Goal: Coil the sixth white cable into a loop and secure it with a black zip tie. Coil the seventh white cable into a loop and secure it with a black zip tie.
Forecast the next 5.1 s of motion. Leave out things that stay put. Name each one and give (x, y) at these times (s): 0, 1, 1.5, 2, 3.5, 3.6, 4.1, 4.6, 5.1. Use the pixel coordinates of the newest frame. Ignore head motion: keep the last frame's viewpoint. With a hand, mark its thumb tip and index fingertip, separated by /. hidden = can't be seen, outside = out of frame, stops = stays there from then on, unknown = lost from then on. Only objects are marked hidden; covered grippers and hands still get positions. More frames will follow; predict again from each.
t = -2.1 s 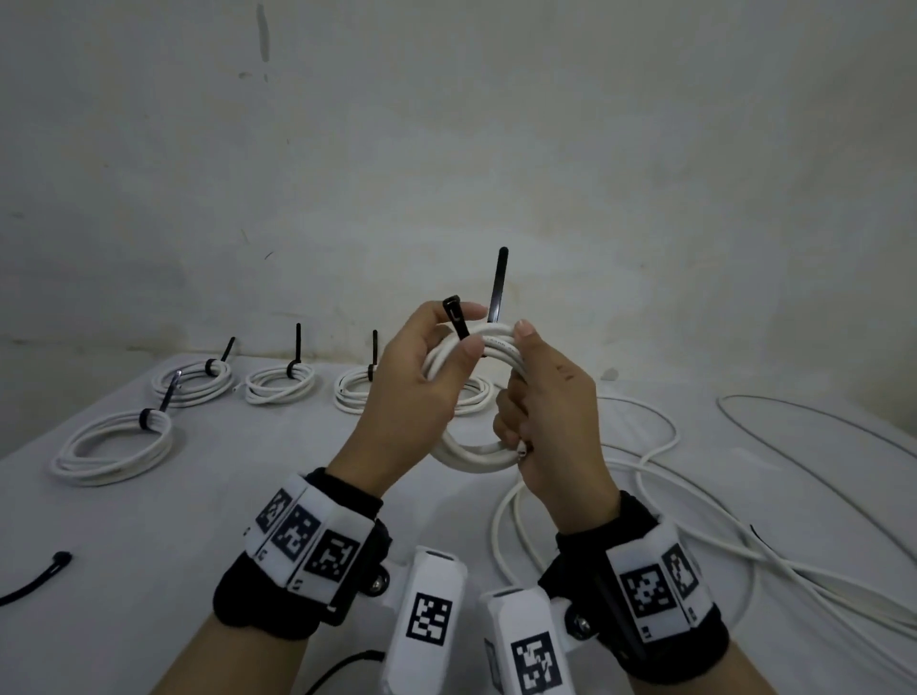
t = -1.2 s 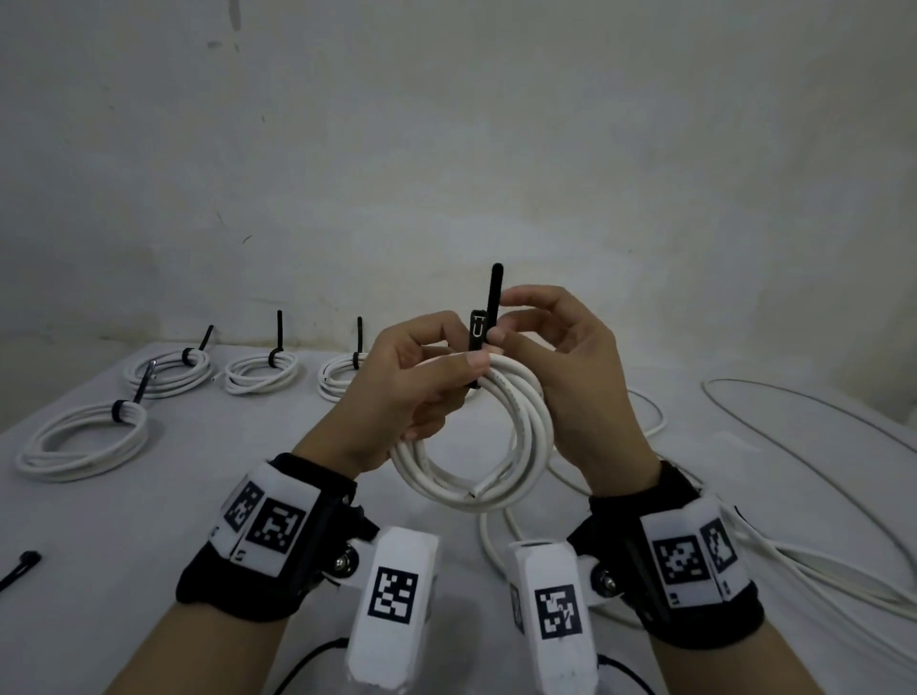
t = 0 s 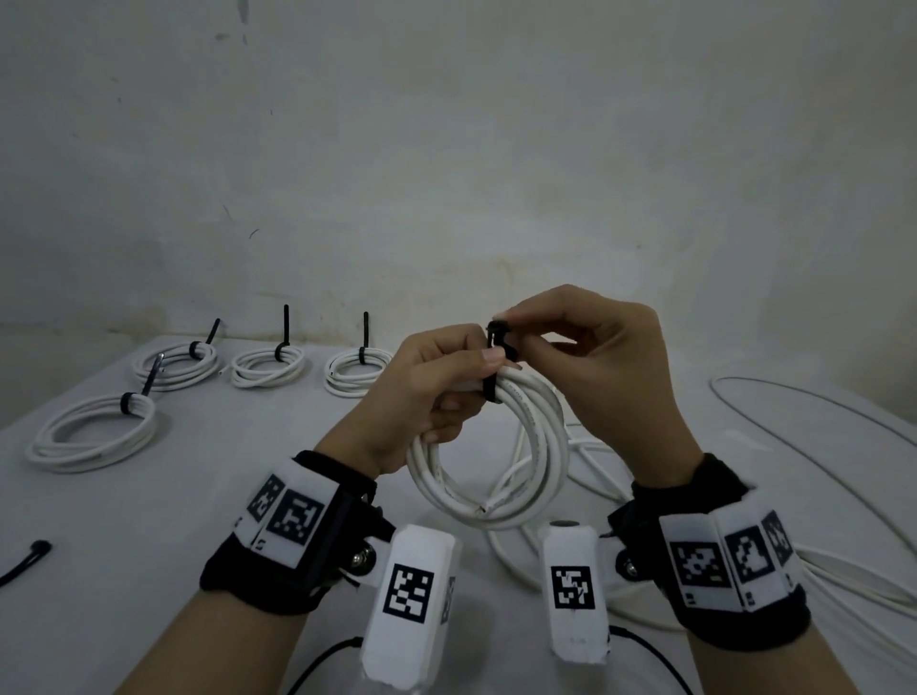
coiled white cable: (489, 444) (496, 457) (486, 414) (497, 333) (471, 386) (441, 413) (266, 430) (232, 432) (225, 421)
black zip tie: (496, 348) (520, 346) (490, 284) (507, 244) (489, 293) (464, 312) (283, 367) (245, 386) (242, 379)
left hand: (498, 354)/(486, 376) (519, 372)/(496, 373) (492, 327)/(477, 335) (463, 336)/(482, 317) (442, 371)/(442, 319) (416, 391)/(426, 340) (244, 429)/(259, 391) (276, 419)/(223, 398) (284, 430)/(239, 389)
right hand: (512, 333)/(502, 316) (521, 305)/(526, 309) (506, 316)/(504, 314) (531, 300)/(527, 284) (495, 341)/(493, 354) (470, 360)/(468, 373) (450, 464)/(445, 454) (440, 490)/(437, 456) (437, 486)/(436, 453)

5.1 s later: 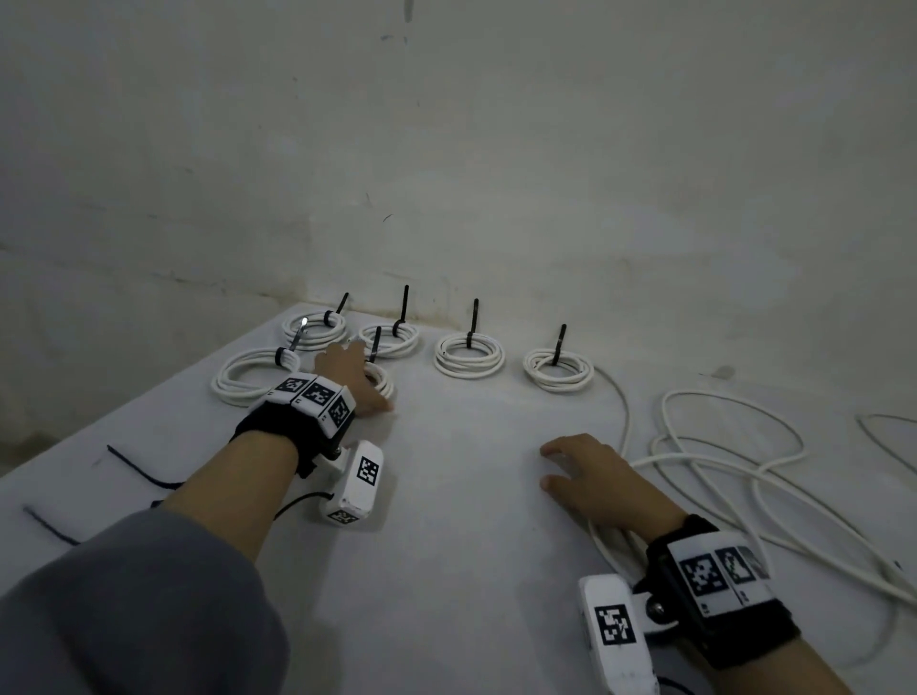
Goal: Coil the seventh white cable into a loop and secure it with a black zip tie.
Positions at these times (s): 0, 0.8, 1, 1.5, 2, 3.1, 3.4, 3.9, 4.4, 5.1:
long white cable: (731, 463) (734, 483) (741, 486) (775, 473) (782, 474) (724, 440) (704, 417) (690, 398) (625, 425) (667, 416)
left hand: (402, 399)/(365, 358) (609, 486)/(614, 460) (591, 483)/(606, 465) (627, 412)/(624, 436) (633, 393)/(632, 395) (701, 302)/(683, 359) (554, 228)/(583, 252) (538, 231)/(550, 222) (624, 313)/(643, 337) (650, 359)/(668, 392)
right hand: (539, 475)/(539, 444) outside outside outside outside (817, 312)/(826, 322) (752, 357)/(744, 315) (722, 341)/(713, 318) (642, 445)/(604, 433) (670, 370)/(652, 308)

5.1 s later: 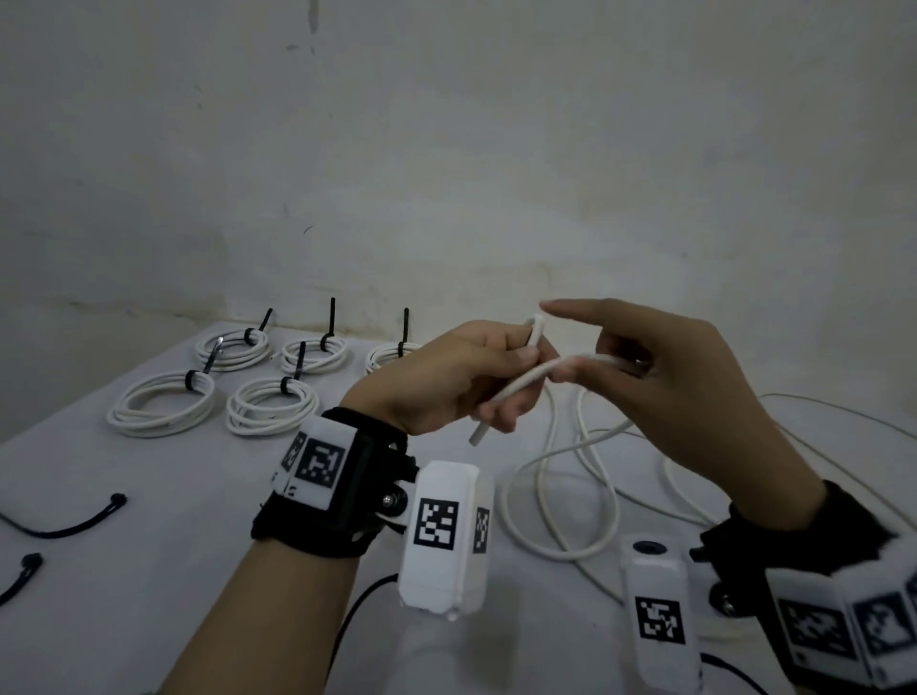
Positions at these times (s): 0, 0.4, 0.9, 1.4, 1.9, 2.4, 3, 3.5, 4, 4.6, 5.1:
long white cable: (566, 408) (586, 404) (591, 415) (581, 364) (486, 276) (449, 279) (540, 362) (583, 384) (580, 381) (590, 386) (578, 363)
left hand: (543, 354)/(559, 385) (560, 371)/(552, 385) (574, 326)/(583, 369) (552, 289)/(539, 305) (416, 243)/(422, 254) (390, 231)/(407, 252) (530, 305)/(543, 343) (573, 321)/(576, 360) (566, 312)/(563, 348) (579, 288)/(569, 355) (545, 276)/(537, 329)
right hand: (556, 364)/(540, 306) (575, 338)/(586, 358) (582, 326)/(601, 354) (621, 313)/(607, 348) (609, 361)/(602, 351) (587, 406)/(513, 374) (591, 351)/(578, 354) (599, 317)/(618, 331) (603, 328)/(585, 307) (610, 315)/(593, 319) (622, 302)/(595, 308)

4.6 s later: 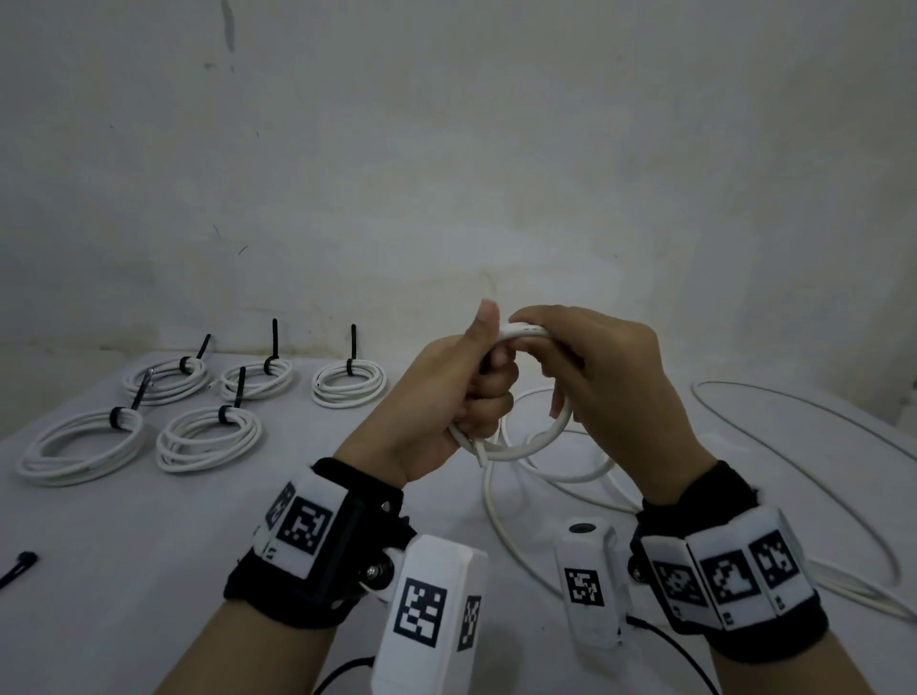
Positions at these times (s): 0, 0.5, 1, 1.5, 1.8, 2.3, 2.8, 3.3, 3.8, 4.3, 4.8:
long white cable: (512, 393) (500, 371) (393, 307) (370, 299) (344, 292) (425, 346) (496, 388) (479, 382) (491, 384) (440, 338) (363, 302)
left hand: (490, 299)/(489, 364) (460, 289)/(454, 342) (324, 259)/(334, 297) (295, 260)/(312, 291) (266, 254)/(292, 283) (387, 271)/(404, 316) (481, 309)/(484, 363) (449, 288)/(452, 354) (464, 287)/(467, 357) (388, 271)/(388, 316) (288, 256)/(307, 291)
right hand: (525, 323)/(514, 327) (537, 309)/(515, 317) (548, 355)/(545, 345) (526, 370)/(515, 371) (478, 401)/(450, 381) (468, 421)/(441, 430) (502, 338)/(498, 332) (519, 356)/(483, 287) (549, 356)/(486, 288) (533, 334)/(535, 324) (545, 345)/(549, 350)

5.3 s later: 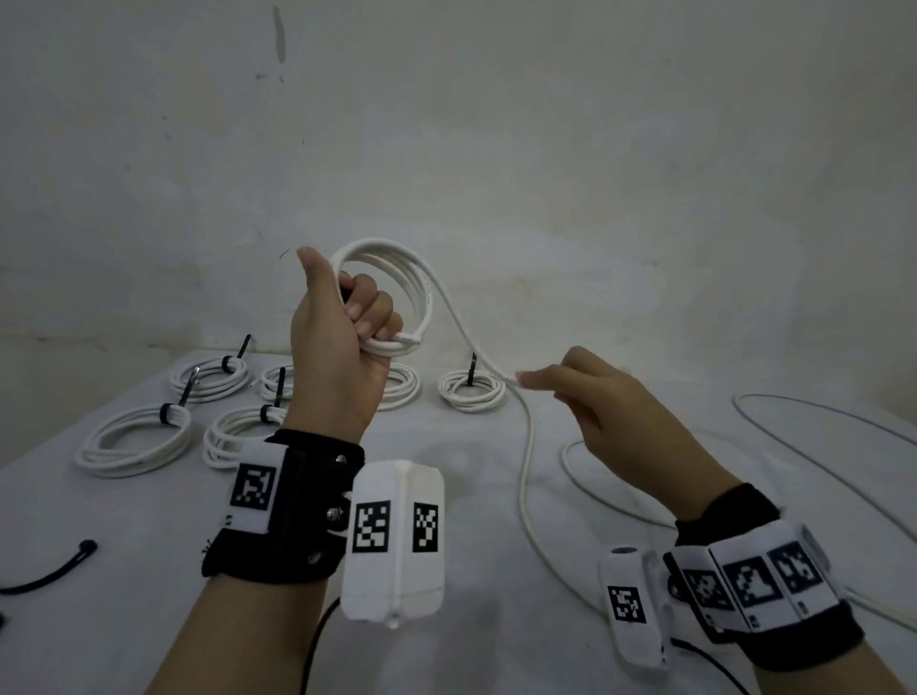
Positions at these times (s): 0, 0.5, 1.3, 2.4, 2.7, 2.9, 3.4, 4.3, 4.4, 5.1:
long white cable: (384, 297) (520, 367) (541, 379) (541, 390) (504, 353) (450, 323) (399, 317) (561, 397) (571, 409) (547, 384)
left hand: (302, 246)/(343, 285) (506, 298)/(519, 353) (545, 323)/(507, 356) (531, 315)/(529, 367) (461, 285)/(453, 333) (390, 270)/(399, 315) (336, 275)/(353, 312) (557, 325)/(562, 374) (562, 321)/(560, 382) (527, 319)/(515, 365)
right hand: (567, 390)/(518, 380) (525, 368)/(517, 366) (568, 342)/(561, 284) (566, 349)/(552, 313) (596, 339)/(575, 321) (602, 357)/(603, 346) (580, 394)/(546, 371) (548, 375)/(552, 369) (555, 362)/(584, 356) (563, 348)/(564, 288)

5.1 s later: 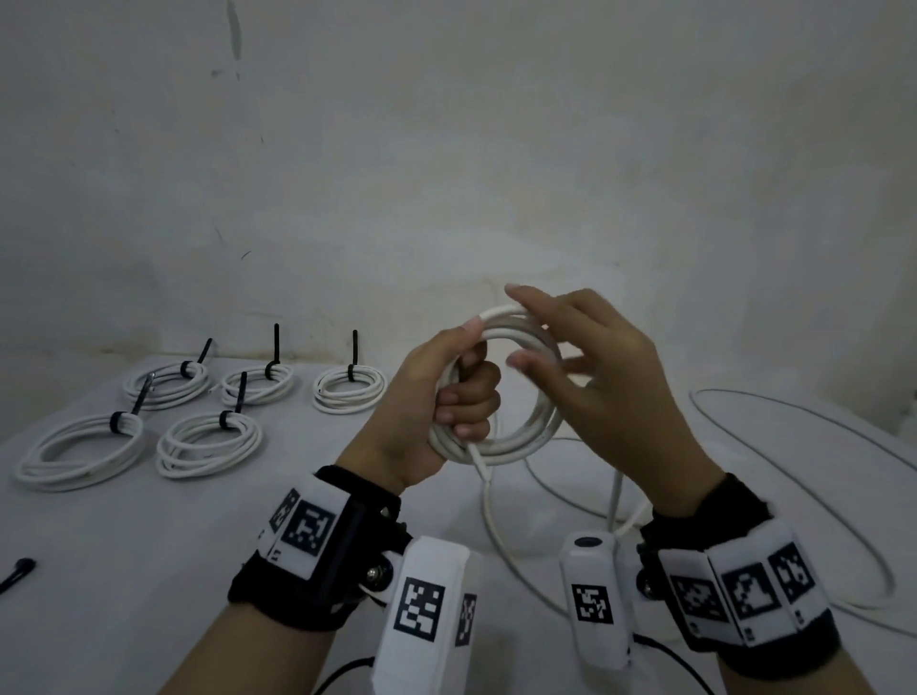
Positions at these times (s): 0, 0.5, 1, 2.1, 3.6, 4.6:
long white cable: (497, 385) (489, 393) (491, 400) (395, 330) (490, 404) (502, 410)
left hand: (476, 321)/(464, 367) (477, 324)/(481, 352) (494, 346)/(500, 363) (325, 272)/(348, 315) (489, 324)/(499, 387) (496, 330)/(475, 379)
right hand: (513, 349)/(513, 290) (519, 352)/(503, 322) (521, 350)/(501, 323) (532, 364)/(521, 346) (489, 428)/(459, 423) (554, 336)/(558, 345)

